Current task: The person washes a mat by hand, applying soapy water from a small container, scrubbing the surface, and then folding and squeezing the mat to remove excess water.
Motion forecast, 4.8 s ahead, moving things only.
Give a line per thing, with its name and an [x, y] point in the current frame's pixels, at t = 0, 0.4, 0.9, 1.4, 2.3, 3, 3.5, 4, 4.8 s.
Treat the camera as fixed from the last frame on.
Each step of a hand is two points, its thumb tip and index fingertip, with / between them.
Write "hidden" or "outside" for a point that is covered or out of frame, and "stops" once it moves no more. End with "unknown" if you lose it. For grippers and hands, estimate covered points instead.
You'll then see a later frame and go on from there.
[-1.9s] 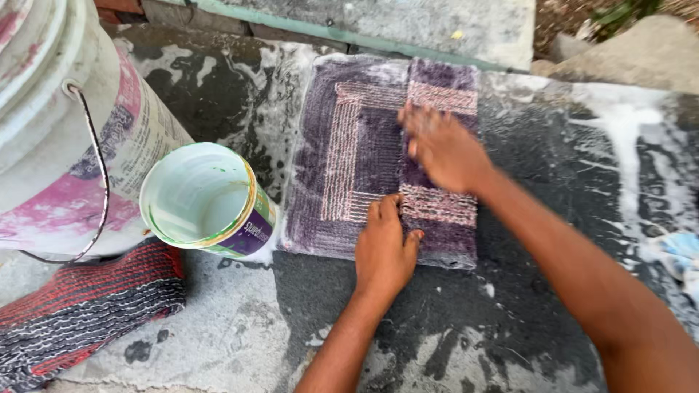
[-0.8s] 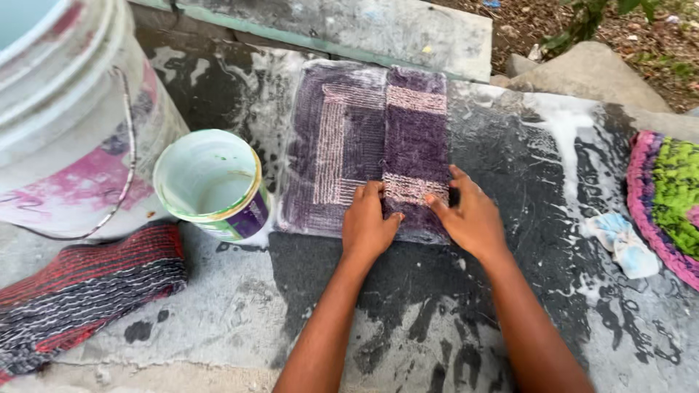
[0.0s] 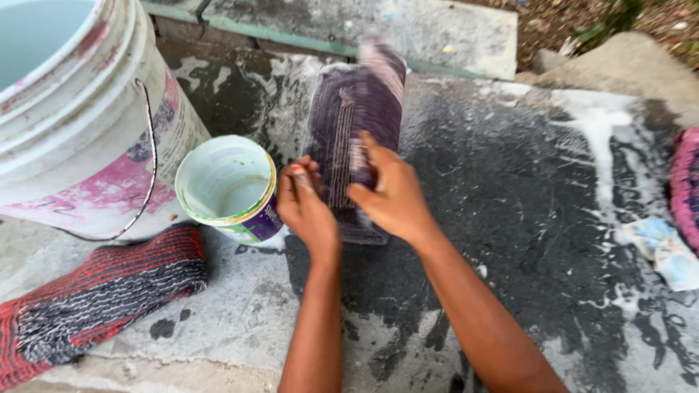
purple mat with pink stripes: [352, 147] [346, 151] [355, 151] [468, 219] [470, 222] [470, 219] [477, 216] [460, 190] [463, 216]
left hand: [298, 167]/[309, 157] [332, 177]/[307, 162] [335, 187]/[326, 178] [395, 199]/[395, 194] [416, 188]/[424, 168] [456, 192]/[451, 163] [458, 247]/[422, 192] [439, 194]/[411, 168] [432, 196]/[407, 158]
right hand: [350, 189]/[363, 133] [362, 178]/[376, 151] [373, 205]/[371, 169] [532, 276]/[521, 247] [457, 207]/[474, 168] [491, 199]/[511, 185] [496, 207]/[488, 177] [456, 178]/[460, 143] [460, 207]/[463, 172]

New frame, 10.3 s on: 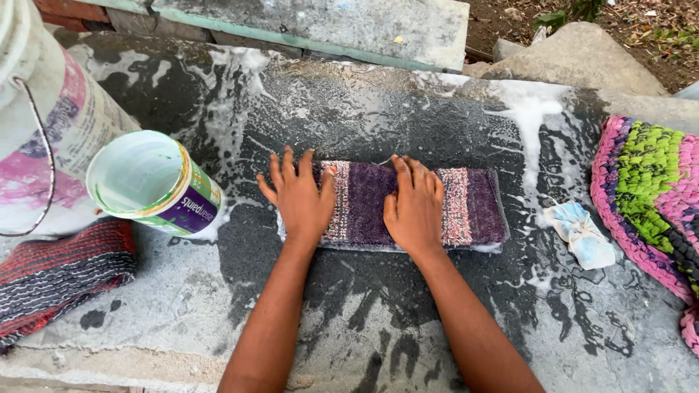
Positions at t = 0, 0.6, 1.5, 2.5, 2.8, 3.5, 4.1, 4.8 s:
left hand: [329, 173]/[310, 151] [326, 175]/[314, 159] [326, 172]/[302, 151] [325, 167]/[298, 163] [326, 169]/[298, 164] [330, 168]/[302, 165] [324, 187]/[302, 181] [322, 174]/[299, 164]
right hand: [395, 194]/[399, 158] [357, 201]/[362, 166] [477, 176]/[500, 161] [467, 174]/[501, 170] [468, 175]/[502, 171] [470, 177]/[501, 172] [477, 185]/[498, 184] [470, 184]/[494, 178]

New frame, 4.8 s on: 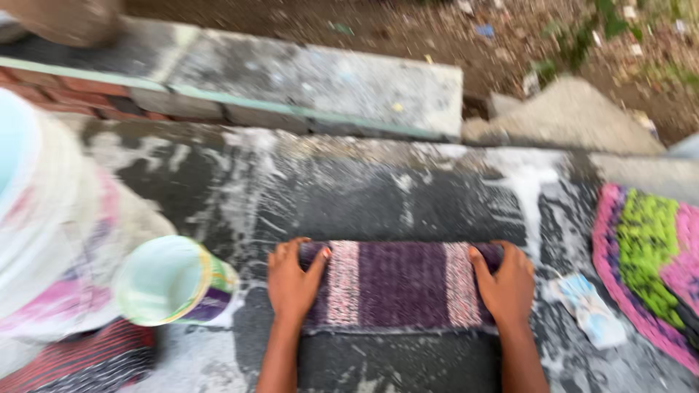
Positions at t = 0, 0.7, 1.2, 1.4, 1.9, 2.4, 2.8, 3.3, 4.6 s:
purple mat with pink stripes: [399, 285] [406, 281] [406, 281] [406, 281] [406, 281] [406, 281] [397, 278] [395, 280] [387, 266]
small green and purple paint container: [177, 283] [188, 271] [301, 242] [328, 235] [281, 261] [201, 263] stops
left hand: [326, 249]/[304, 237] [155, 325]/[151, 304] [293, 271]/[286, 229] [329, 271]/[318, 225] [270, 293]/[249, 265] [175, 303]/[148, 280] [332, 265]/[300, 235] [321, 250]/[297, 240] [362, 249]/[338, 232]
right hand: [472, 251]/[495, 243] [184, 317]/[177, 303] [327, 232]/[319, 235] [346, 228]/[352, 221] [291, 290]/[291, 271] [399, 258]/[402, 248] [459, 253]/[486, 235] [461, 253]/[480, 239] [412, 256]/[433, 220]

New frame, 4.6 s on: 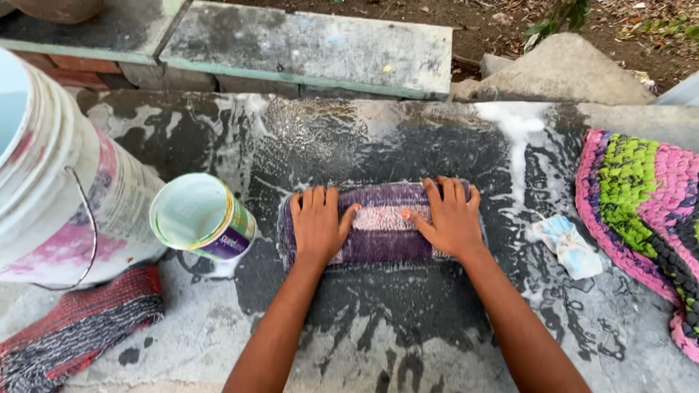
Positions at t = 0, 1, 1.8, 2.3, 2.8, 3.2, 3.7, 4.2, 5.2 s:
purple mat with pink stripes: [382, 225] [391, 211] [380, 225] [380, 228] [382, 223] [382, 215] [380, 205] [385, 225] [381, 225]
left hand: [357, 208]/[334, 193] [362, 199]/[332, 199] [354, 196]/[330, 210] [346, 190]/[331, 187] [345, 193]/[330, 190] [342, 190]/[332, 200] [339, 185]/[330, 196] [348, 201]/[332, 205] [361, 220]/[333, 213]
right hand: [407, 213]/[427, 178] [432, 203]/[455, 190] [419, 220]/[430, 232] [425, 216]/[427, 209] [426, 208]/[430, 206] [422, 191]/[427, 193] [420, 177]/[423, 175] [422, 216]/[436, 209] [406, 214]/[430, 203]

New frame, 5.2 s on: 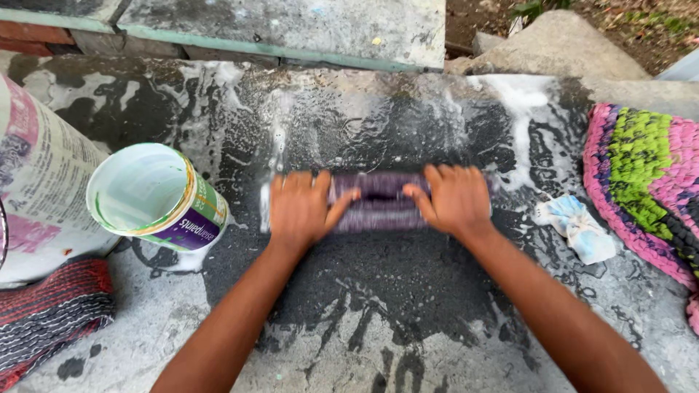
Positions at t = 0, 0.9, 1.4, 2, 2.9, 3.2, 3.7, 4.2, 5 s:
purple mat with pink stripes: [378, 202] [384, 217] [393, 192] [386, 160] [390, 184] [384, 166] [386, 205] [389, 194] [391, 198]
left hand: [356, 196]/[323, 189] [337, 241]/[321, 213] [372, 173]/[349, 168] [364, 138]/[346, 145] [387, 159]/[373, 171] [383, 139]/[365, 154] [380, 231]/[370, 199] [336, 171]/[317, 182] [339, 183]/[324, 156]
right hand: [406, 189]/[432, 178] [435, 248]/[446, 207] [419, 173]/[441, 169] [417, 134]/[432, 135] [391, 158]/[400, 169] [387, 135]/[400, 155] [394, 223]/[400, 199] [349, 186]/[367, 177] [349, 212]/[366, 178]

